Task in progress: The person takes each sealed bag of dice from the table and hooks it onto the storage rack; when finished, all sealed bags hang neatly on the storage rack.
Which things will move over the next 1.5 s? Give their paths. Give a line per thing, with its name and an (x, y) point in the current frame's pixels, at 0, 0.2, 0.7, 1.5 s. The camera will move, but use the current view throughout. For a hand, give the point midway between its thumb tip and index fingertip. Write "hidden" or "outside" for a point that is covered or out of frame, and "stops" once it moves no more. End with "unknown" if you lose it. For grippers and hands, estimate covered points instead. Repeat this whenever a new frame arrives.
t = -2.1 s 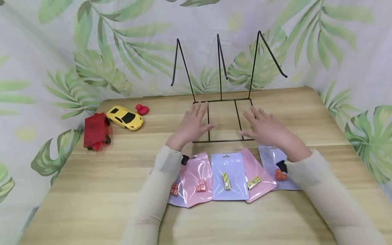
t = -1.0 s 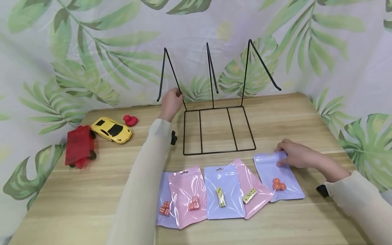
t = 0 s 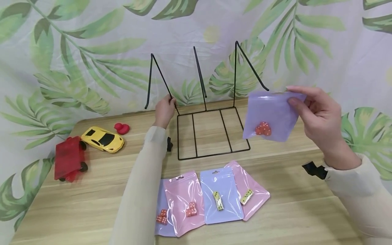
purple bag with red dice: (271, 116) (266, 116) (256, 105) (244, 81)
right hand: (281, 96) (274, 92) (261, 82) (249, 57)

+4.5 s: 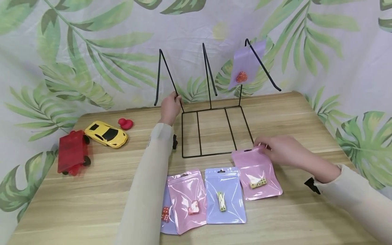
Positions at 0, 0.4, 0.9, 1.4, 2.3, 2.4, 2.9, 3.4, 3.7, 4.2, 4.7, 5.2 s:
pink bag with yellow dice: (257, 174) (240, 135) (220, 124) (217, 116) (208, 93) (207, 89) (204, 75) (202, 71) (208, 72) stops
right hand: (249, 149) (241, 125) (229, 104) (224, 94) (214, 72) (214, 68) (210, 56) (209, 55) (213, 60) (221, 88) (210, 155) (221, 176)

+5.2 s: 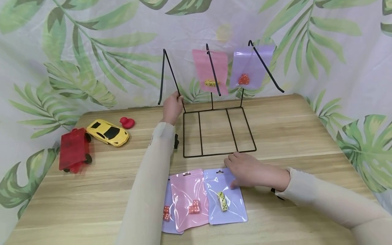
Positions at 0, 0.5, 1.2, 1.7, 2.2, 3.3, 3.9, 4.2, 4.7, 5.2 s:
purple bag with yellow dice: (225, 197) (227, 195) (228, 166) (225, 131) (219, 123) (209, 89) (205, 78) (203, 73) (212, 75) (212, 75)
right hand: (222, 176) (223, 175) (231, 148) (233, 110) (223, 99) (213, 68) (209, 60) (208, 60) (225, 68) (215, 113)

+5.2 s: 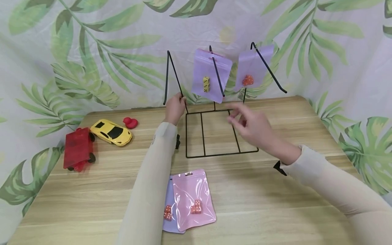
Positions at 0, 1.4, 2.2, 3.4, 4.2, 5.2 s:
pink bag with red dice: (194, 200) (201, 194) (236, 150) (273, 106) (257, 82) (255, 77)
right hand: (218, 113) (203, 172) (244, 137) (278, 81) (262, 60) (258, 83)

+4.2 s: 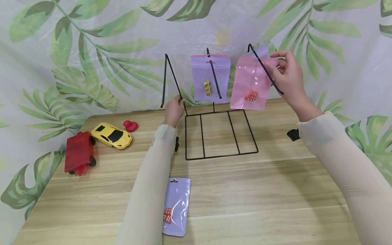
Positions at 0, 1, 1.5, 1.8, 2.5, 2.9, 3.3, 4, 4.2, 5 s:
pink bag with red dice: (252, 84) (247, 78) stops
purple bag with red dice: (175, 207) (175, 207) (175, 207) (175, 207) (175, 207) (178, 200) (199, 183) (216, 125) (217, 121) (208, 91)
right hand: (259, 61) (255, 84) (227, 147) (203, 168) (174, 184) (182, 180) (196, 166) (222, 102) (221, 98) (212, 72)

